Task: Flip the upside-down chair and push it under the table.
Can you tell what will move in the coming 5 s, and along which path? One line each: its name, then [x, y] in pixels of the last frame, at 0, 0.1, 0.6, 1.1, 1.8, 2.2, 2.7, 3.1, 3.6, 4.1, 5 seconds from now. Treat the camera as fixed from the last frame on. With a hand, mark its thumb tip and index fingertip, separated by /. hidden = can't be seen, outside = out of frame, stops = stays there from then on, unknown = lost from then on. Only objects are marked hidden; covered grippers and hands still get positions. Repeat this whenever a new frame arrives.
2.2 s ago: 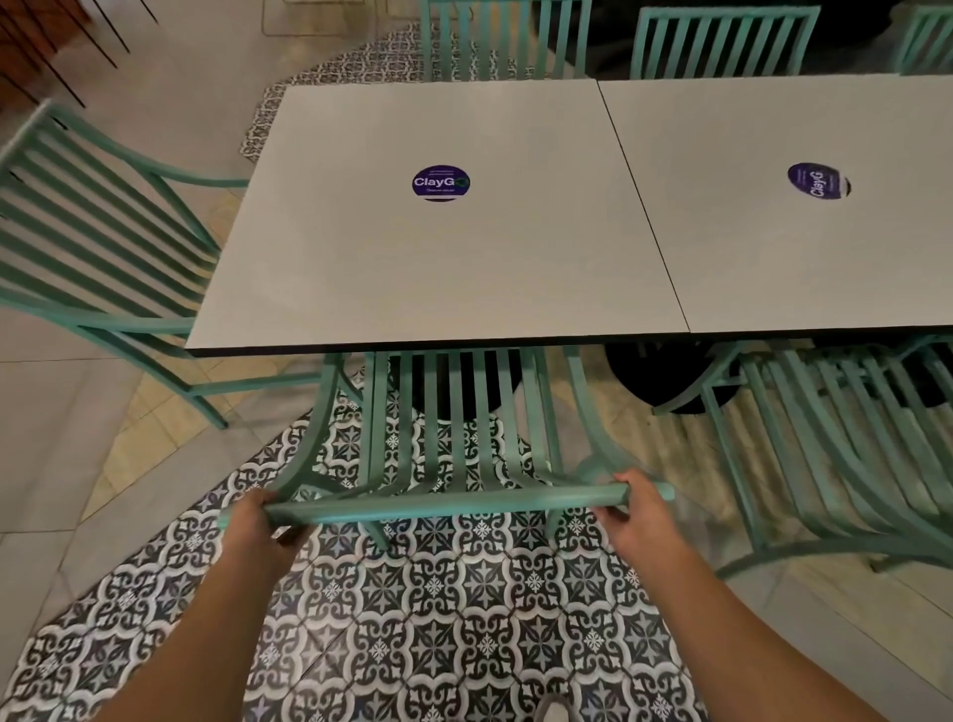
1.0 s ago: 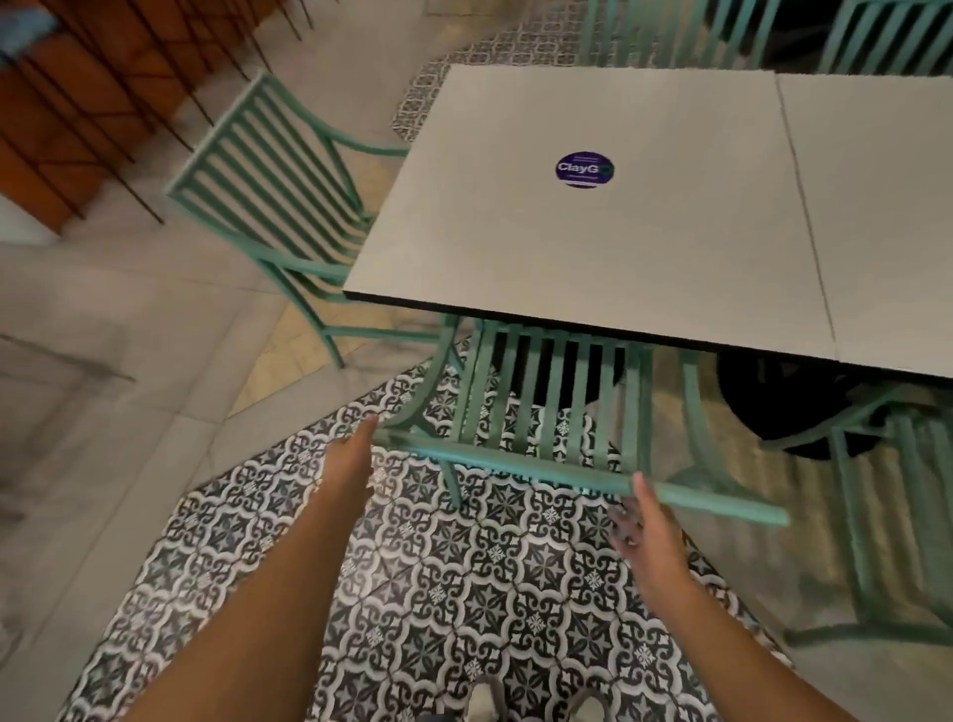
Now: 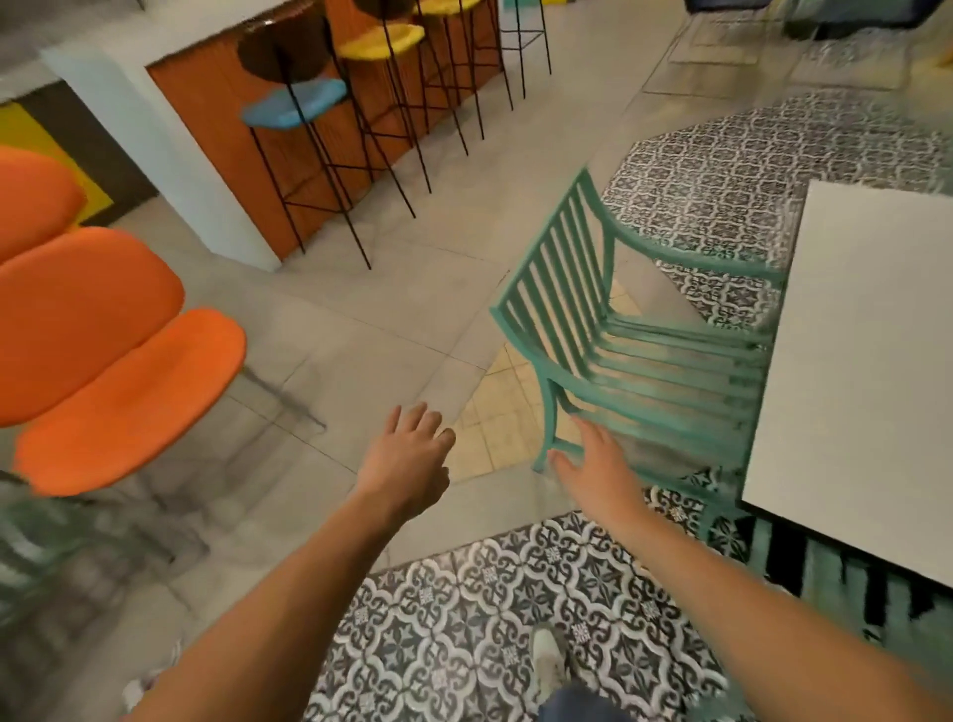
mint green slatted armchair: [625, 342] [625, 342] [625, 342] [611, 302] [615, 290] [614, 286] [599, 286] [596, 289] [591, 285] [590, 281] [588, 275]
left hand: [450, 464]/[454, 422] [425, 416]/[435, 379] [436, 264]/[457, 248] [524, 208]/[552, 207] [547, 198]/[577, 221] [547, 177]/[574, 217] [528, 180]/[560, 222] [528, 187]/[558, 222] [537, 176]/[555, 193] [546, 184]/[559, 188] [538, 174]/[555, 186]
right hand: [549, 446]/[574, 407] [520, 401]/[547, 365] [496, 273]/[527, 265] [529, 246]/[549, 249] [533, 222]/[539, 252] [534, 222]/[534, 260] [515, 222]/[520, 262] [512, 223]/[519, 267] [511, 223]/[517, 263] [511, 211]/[513, 251] [507, 206]/[511, 249]

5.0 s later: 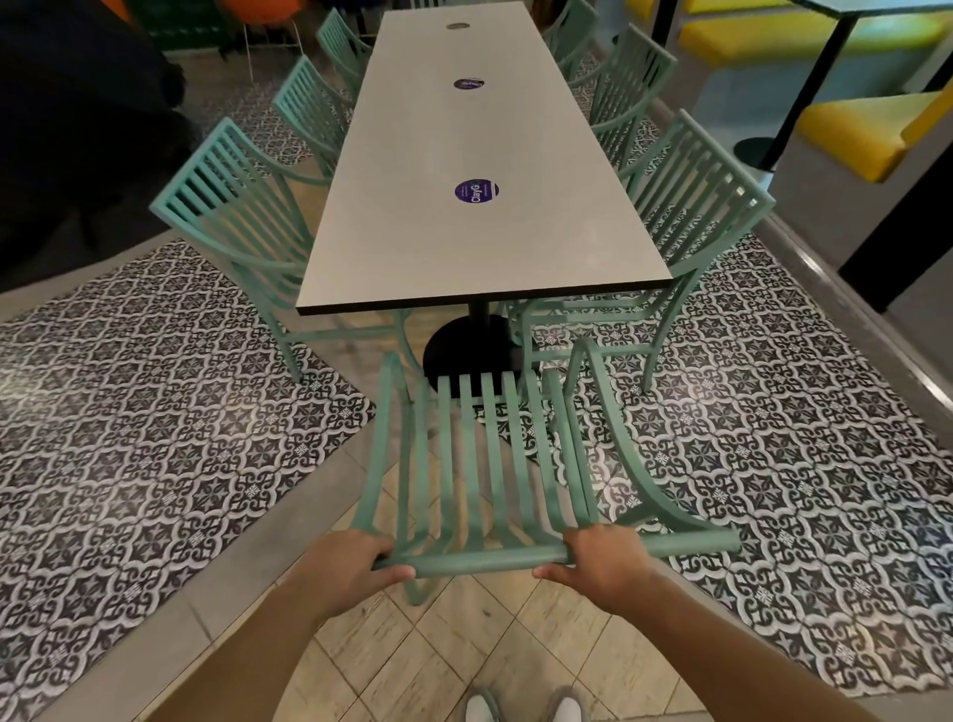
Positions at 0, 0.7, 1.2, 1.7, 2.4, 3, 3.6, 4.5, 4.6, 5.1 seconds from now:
mint green slatted armchair: [488, 473] [449, 400] [449, 400] [449, 400] hidden hidden hidden hidden hidden hidden
left hand: [417, 569]/[379, 566] [513, 504]/[495, 487] [857, 346]/[831, 338] [925, 246]/[911, 235] [888, 78]/[869, 79] [787, 16]/[773, 18] [707, 13]/[692, 15] [656, 47]/[649, 57] stops
right hand: [533, 574]/[570, 548] [606, 501]/[618, 483] [946, 372]/[950, 345] outside [930, 80]/[924, 71] outside outside [646, 39]/[633, 46] [645, 40]/[634, 48] [657, 24]/[641, 49]

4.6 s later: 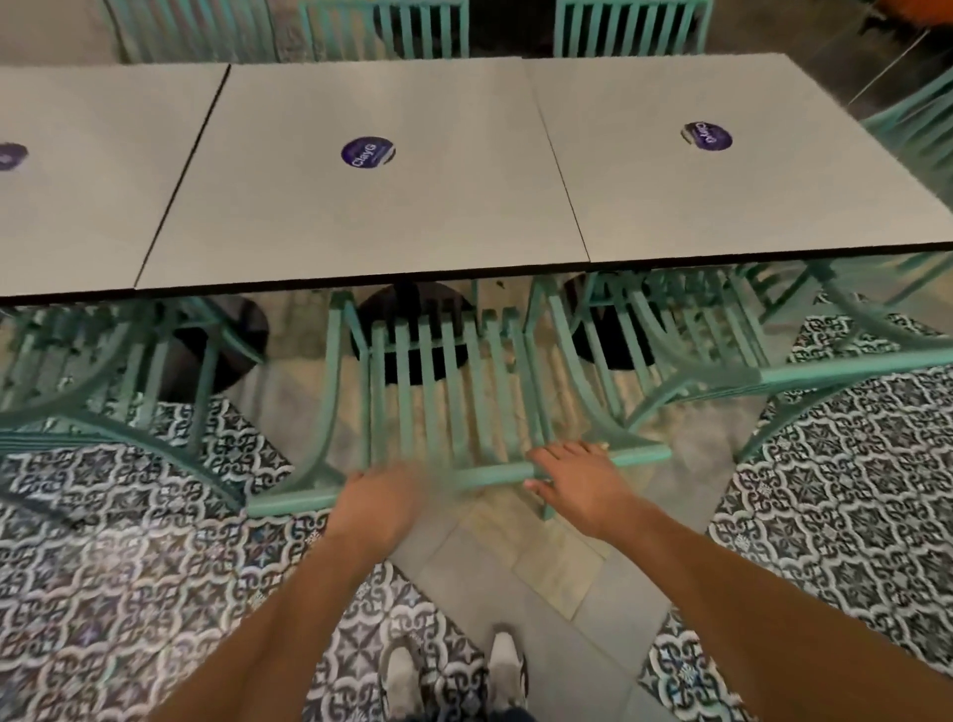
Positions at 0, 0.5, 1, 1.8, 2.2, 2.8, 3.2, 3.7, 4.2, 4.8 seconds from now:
mint green slatted armchair: [450, 409] [436, 415] [395, 420] [388, 424] [390, 410] [395, 384] stops
left hand: [435, 487]/[419, 474] [411, 497]/[398, 485] [338, 514]/[333, 503] [200, 500]/[217, 506] [211, 475]/[217, 477] [222, 418]/[226, 423] [223, 392]/[226, 402] [223, 390]/[223, 399] [224, 390]/[228, 397] [228, 392]/[233, 402]
right hand: [526, 476]/[527, 454] [500, 483]/[511, 470] [432, 498]/[447, 479] [533, 451]/[537, 455] [526, 432]/[531, 440] [518, 384]/[524, 396] [511, 369]/[517, 379] [508, 367]/[519, 381] [509, 368]/[519, 379] [516, 363]/[519, 378]

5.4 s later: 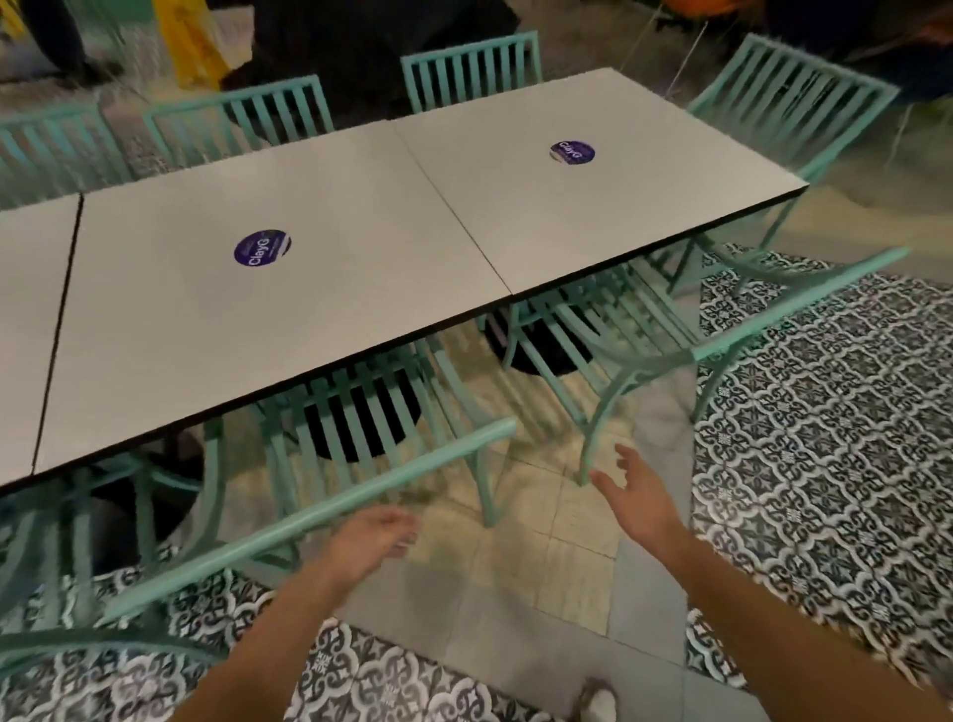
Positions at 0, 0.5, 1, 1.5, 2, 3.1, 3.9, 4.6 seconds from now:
left hand: [424, 520]/[423, 525] [729, 393]/[712, 394] [814, 312]/[784, 300] [770, 316]/[753, 316] [770, 313]/[752, 318] outside [886, 47]/[864, 49] [814, 54]/[794, 61]
right hand: [591, 471]/[612, 450] [857, 414]/[866, 379] [899, 296]/[901, 261] [870, 278]/[847, 264] [853, 275]/[836, 269] outside [947, 38]/[933, 24] [813, 35]/[795, 28]

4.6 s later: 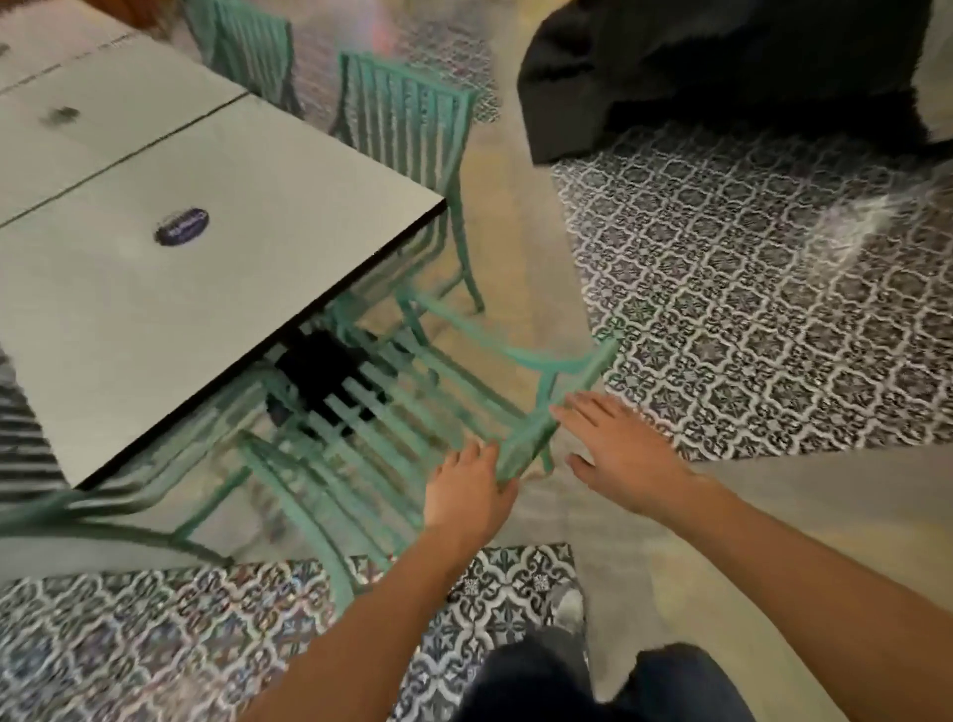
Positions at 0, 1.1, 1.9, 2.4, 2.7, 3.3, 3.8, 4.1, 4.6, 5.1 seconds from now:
left hand: [515, 475]/[492, 442] [478, 520]/[462, 525] [495, 532]/[478, 531] [499, 538]/[481, 538] [501, 538]/[485, 540] [572, 378]/[547, 361] [644, 140]/[618, 137] [595, 85]/[575, 85] [514, 24]/[497, 27] [427, 45]/[409, 51]
right hand: [567, 452]/[548, 399] [563, 412]/[543, 400] [579, 419]/[561, 409] [586, 426]/[564, 413] [586, 427]/[564, 415] [661, 325]/[643, 320] [688, 109]/[672, 88] [639, 63]/[627, 54] [549, 10]/[536, 1] [428, 6]/[407, 15]

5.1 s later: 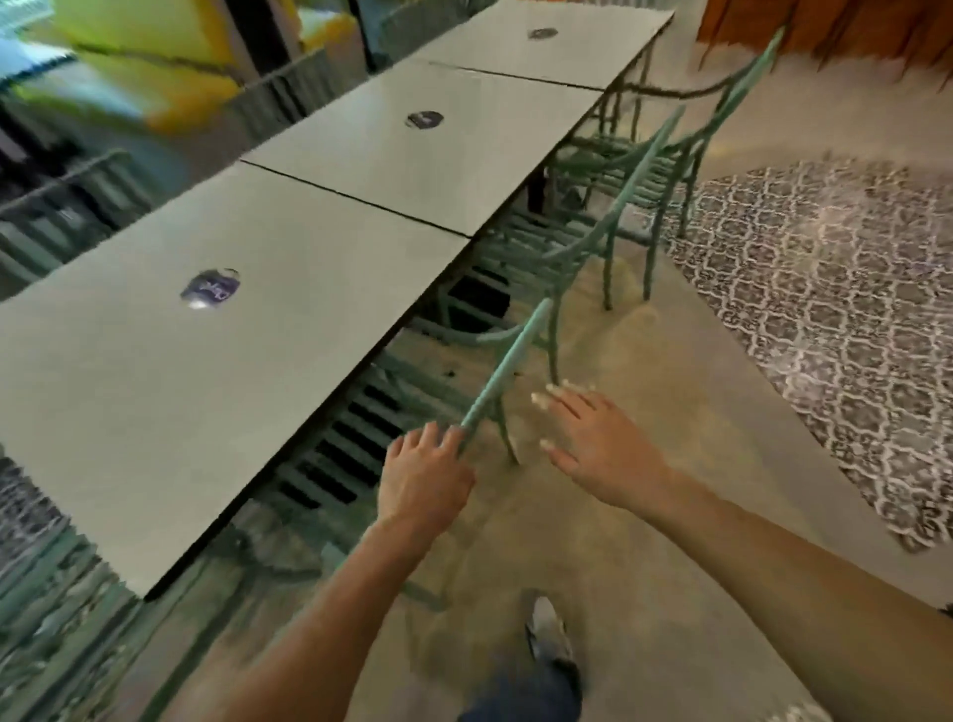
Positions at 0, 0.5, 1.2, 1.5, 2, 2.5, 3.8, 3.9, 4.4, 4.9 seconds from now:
left hand: [468, 465]/[459, 432] [459, 450]/[431, 441] [449, 462]/[433, 467] [464, 437]/[445, 446] [618, 218]/[594, 207] [659, 166]/[639, 161] [649, 158]/[631, 164] [663, 139]/[646, 143] [740, 85]/[741, 103] [726, 91]/[723, 109]
right hand: [541, 438]/[538, 398] [507, 375]/[479, 350] [520, 346]/[502, 343] [531, 335]/[511, 319] [689, 206]/[680, 182] [720, 136]/[708, 120] [669, 124]/[654, 125] [690, 114]/[675, 116] [807, 39]/[801, 54] [772, 39]/[766, 50]

